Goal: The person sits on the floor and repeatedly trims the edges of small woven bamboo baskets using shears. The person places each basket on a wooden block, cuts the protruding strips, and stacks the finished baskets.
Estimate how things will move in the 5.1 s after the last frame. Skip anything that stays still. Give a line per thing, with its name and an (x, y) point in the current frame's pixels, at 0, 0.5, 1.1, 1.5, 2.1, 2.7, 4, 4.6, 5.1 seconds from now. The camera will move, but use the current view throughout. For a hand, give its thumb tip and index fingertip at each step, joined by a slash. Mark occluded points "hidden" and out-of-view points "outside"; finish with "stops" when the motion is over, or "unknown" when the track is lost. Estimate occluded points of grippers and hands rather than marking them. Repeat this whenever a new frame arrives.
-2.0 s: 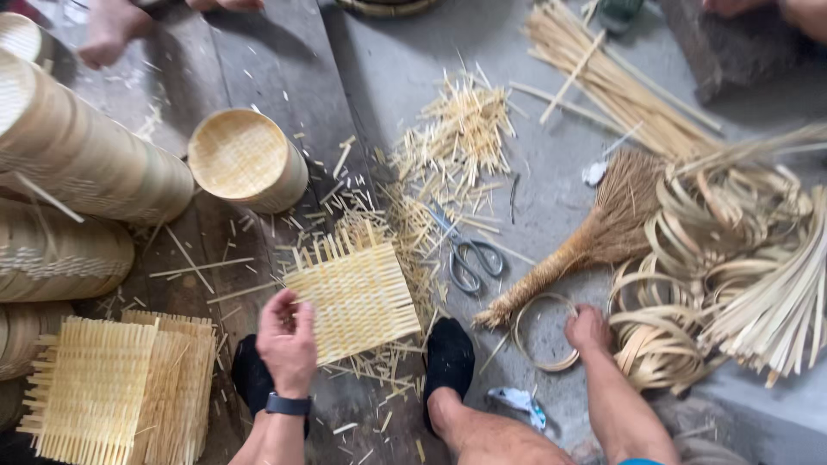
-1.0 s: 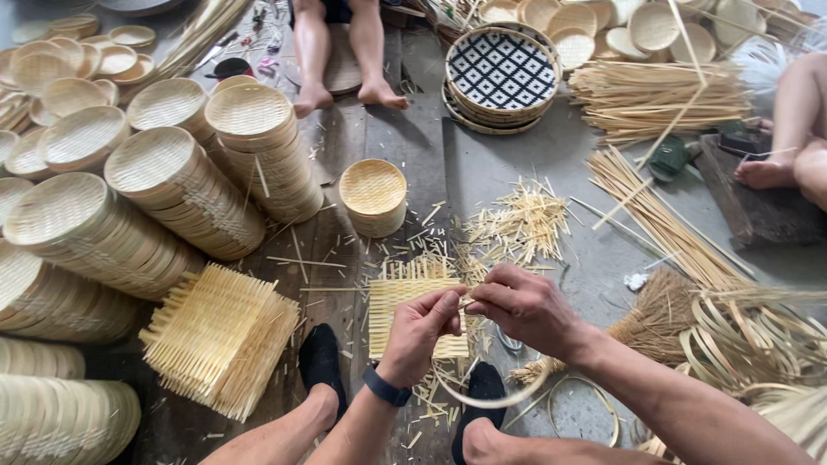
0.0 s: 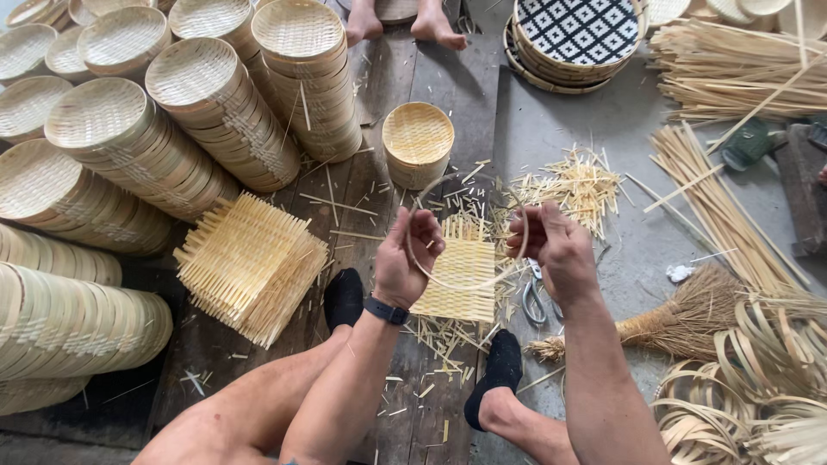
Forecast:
woven bamboo mat formed into a small basket: (457, 274) (457, 274) (457, 274) (457, 274) (457, 274) (457, 274) (448, 261) (448, 258) (441, 260)
thin bamboo ring: (468, 232) (459, 257) (439, 253) (437, 270) stops
left hand: (405, 212)/(434, 223) (408, 217)/(415, 233) (396, 227)/(399, 234) (403, 263)/(399, 259) (401, 261)/(396, 257) (399, 263)/(395, 258) (437, 235)/(435, 230) stops
right hand: (536, 213)/(517, 216) (519, 226)/(509, 256) (483, 254)/(484, 253) (471, 266)/(477, 261) (470, 267)/(473, 265) (468, 268)/(473, 263) (433, 303)/(433, 309) (435, 294)/(434, 310) (448, 230)/(446, 231)

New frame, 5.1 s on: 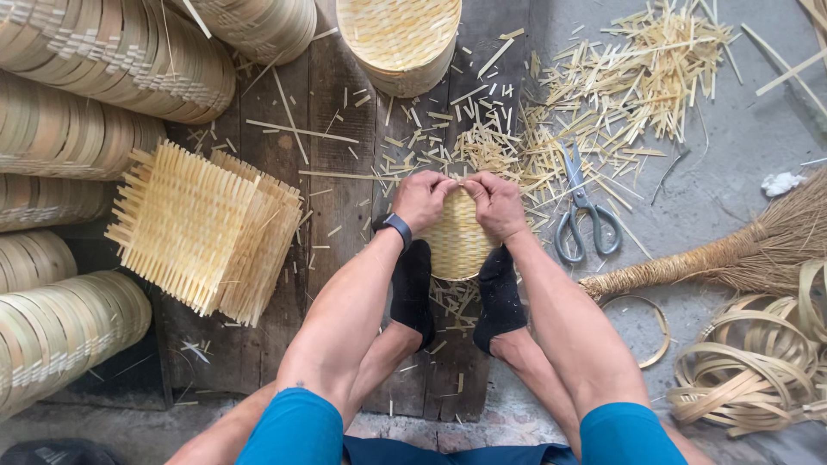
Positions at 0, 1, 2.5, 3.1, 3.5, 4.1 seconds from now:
woven bamboo mat formed into a small basket: (456, 235) (447, 250) (449, 272) (458, 250) (462, 244) (468, 245)
thin bamboo ring: (456, 231) (448, 242) (448, 265) (457, 246) (460, 241) (465, 243)
metal shears: (581, 208) (581, 208) (581, 208) (574, 226) (547, 280) (541, 251)
round wooden block with handle: hidden hidden (447, 262) (460, 246) (463, 242) (468, 245)
left hand: (452, 184)/(449, 183) (410, 217)/(411, 215) (380, 248)/(374, 243) (476, 276)/(446, 218) (479, 271)/(456, 223) (474, 276)/(475, 226)
right hand: (468, 183)/(465, 182) (425, 202)/(452, 199) (440, 281)/(433, 236) (571, 268)/(595, 246) (537, 296)/(560, 287) (548, 262)/(564, 251)

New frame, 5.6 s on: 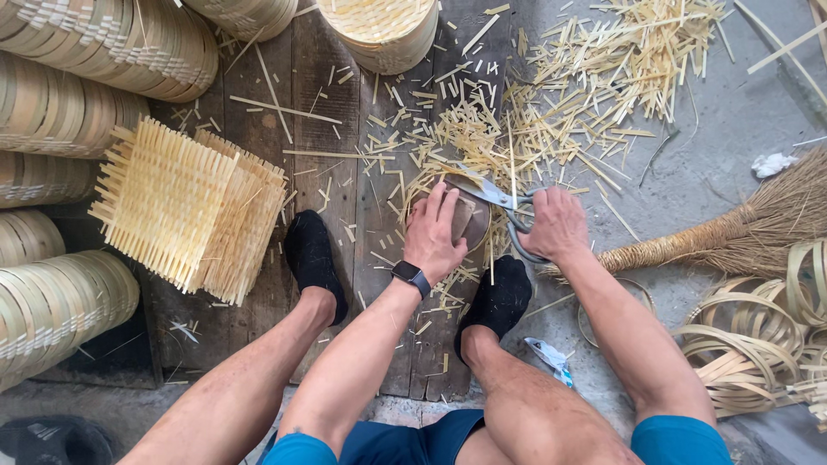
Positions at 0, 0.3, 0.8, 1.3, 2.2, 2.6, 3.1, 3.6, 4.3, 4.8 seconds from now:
metal shears: (507, 204) (520, 209) (512, 203) (518, 210) (510, 214) (505, 204) (496, 204) (502, 209) (512, 207) (537, 189)
left hand: (462, 239)/(448, 186) (456, 236)/(440, 185) (441, 240)/(462, 197) (462, 236)/(426, 185) (460, 233)/(428, 184) (455, 243)/(445, 188) (434, 253)/(451, 196) (462, 243)/(419, 188) (438, 251)/(451, 190) (448, 236)/(441, 179)
right hand: (522, 227)/(544, 208) (532, 222)/(547, 209) (521, 229)/(543, 203) (523, 233)/(540, 210) (529, 228)/(538, 220) (525, 221)/(537, 209) (504, 228)/(528, 203) (514, 228)/(536, 216) (527, 224)/(545, 210) (542, 211)/(563, 206)

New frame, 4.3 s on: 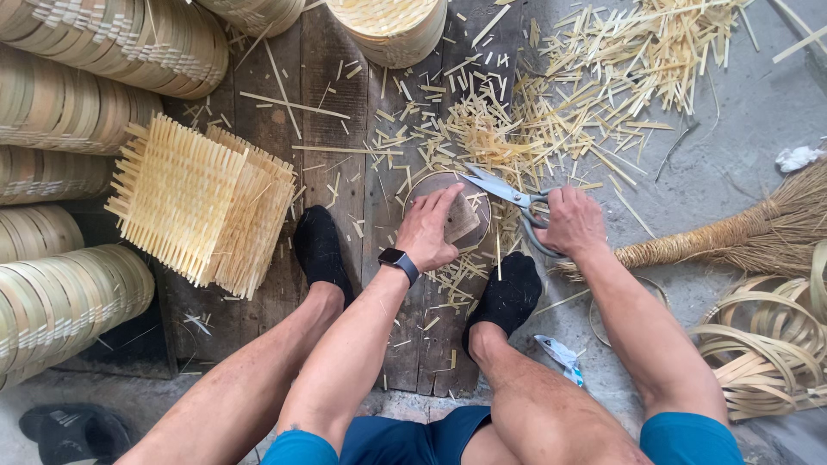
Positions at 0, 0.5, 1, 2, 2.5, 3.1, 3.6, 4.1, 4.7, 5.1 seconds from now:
woven bamboo mat formed into a small basket: (447, 212) (450, 214) (460, 224) (457, 224) (450, 223) (446, 213) (455, 218) (518, 190) (444, 209) (459, 186)
thin bamboo ring: (447, 212) (450, 214) (460, 224) (457, 224) (450, 223) (446, 213) (455, 218) (521, 195) (444, 209) (459, 186)
metal shears: (522, 201) (552, 182) (575, 179) stops
round wooden block with handle: (451, 213) (453, 214) (462, 230) (459, 227) (450, 225) (458, 233) (496, 235) (549, 227) (596, 218) (584, 221)
left hand: (447, 246)/(460, 185) (457, 231)/(451, 174) (467, 187)/(467, 179) (422, 218)/(420, 218) (426, 247)/(435, 253) (426, 242)/(420, 220) (413, 184)/(422, 188) (505, 216)/(471, 197) (411, 202)/(393, 185) (441, 236)/(455, 221)
right hand: (538, 220)/(556, 205) (553, 206)/(575, 201) (495, 217)/(499, 210) (495, 229)/(498, 231) (486, 243)/(485, 249) (488, 236)/(496, 215) (511, 236)/(510, 203) (597, 233)/(562, 202) (577, 222)/(607, 200) (566, 224)/(592, 206)

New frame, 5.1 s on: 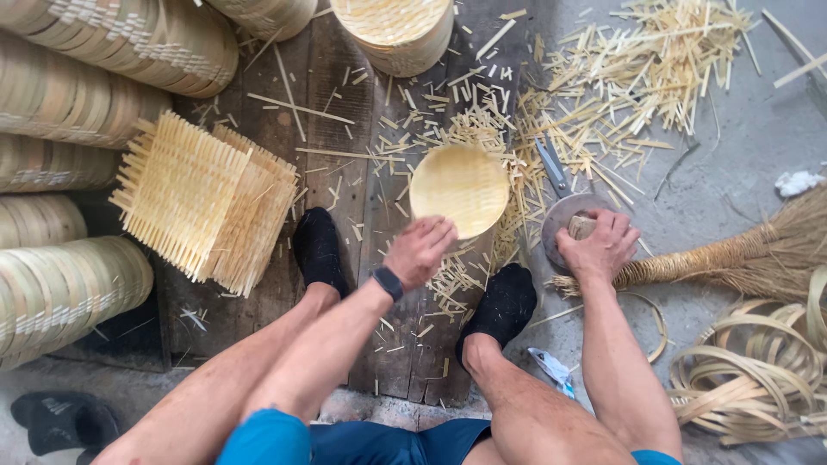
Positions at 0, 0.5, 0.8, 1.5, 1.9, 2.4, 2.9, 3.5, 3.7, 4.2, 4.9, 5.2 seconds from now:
woven bamboo mat formed into a small basket: (459, 191) outside outside outside outside outside outside outside stops
thin bamboo ring: (459, 191) outside outside outside outside outside outside outside stops
round wooden block with handle: (581, 231) (578, 230) (576, 229) (467, 224) (423, 214) (423, 214) (423, 214) (423, 214) (423, 214) (423, 214) hidden hidden
square woven bamboo mat: (182, 195) (182, 195) (182, 195) (182, 195) (182, 195) (182, 195) (182, 195) (182, 195) (195, 175) (297, 142) (428, 205) (435, 197)
left hand: (439, 240)/(453, 225) (377, 37)/(392, 29) (374, 44)/(391, 33) (437, 201)/(438, 194) (335, 152)/(322, 135) outside outside (259, 157)/(205, 93) (238, 209)/(180, 168) (295, 193)/(304, 200) (387, 207)/(380, 199) (393, 203)/(384, 192)
right hand: (564, 234)/(590, 216) (562, 233)/(591, 214) (560, 233)/(589, 214) (519, 219)/(491, 209) (478, 211)/(481, 205) outside outside (499, 228)/(512, 218) (511, 290)/(514, 278) (476, 234)/(466, 234) (470, 217)/(480, 205) (495, 215)/(511, 204)

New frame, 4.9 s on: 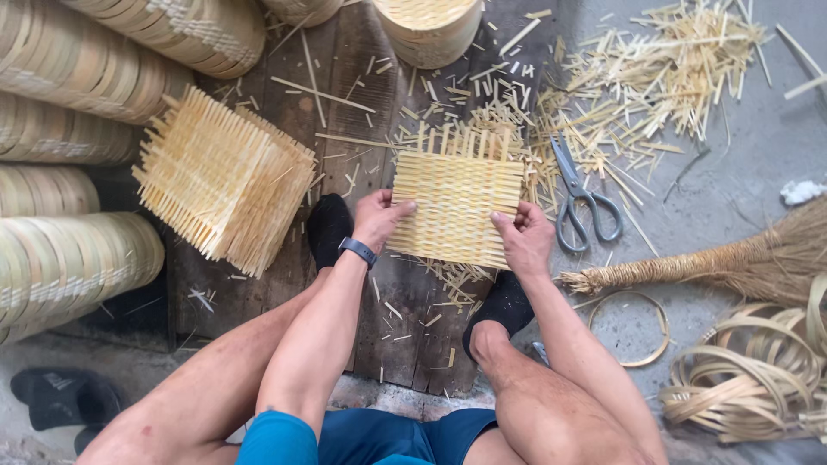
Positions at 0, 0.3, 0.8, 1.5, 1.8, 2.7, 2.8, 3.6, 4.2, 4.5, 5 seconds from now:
square woven bamboo mat: (455, 204) (474, 195) (448, 231) stops
thin bamboo ring: (629, 329) (629, 329) (654, 317) (538, 354) (511, 373) (468, 268) (462, 265) (457, 213) stops
left hand: (413, 205)/(406, 196) (420, 201)/(410, 190) (403, 186)/(383, 172) (526, 198)/(547, 256) (450, 218)/(474, 279) (411, 195)/(410, 224) (408, 190)/(406, 219) (411, 206)/(406, 202) stops
right hand: (497, 217)/(507, 206) (521, 216)/(537, 207) (689, 318)/(707, 312) (508, 305)/(514, 291) (466, 313)/(467, 307) (537, 211)/(527, 248) (528, 211)/(527, 253) (502, 216)/(510, 207) stops

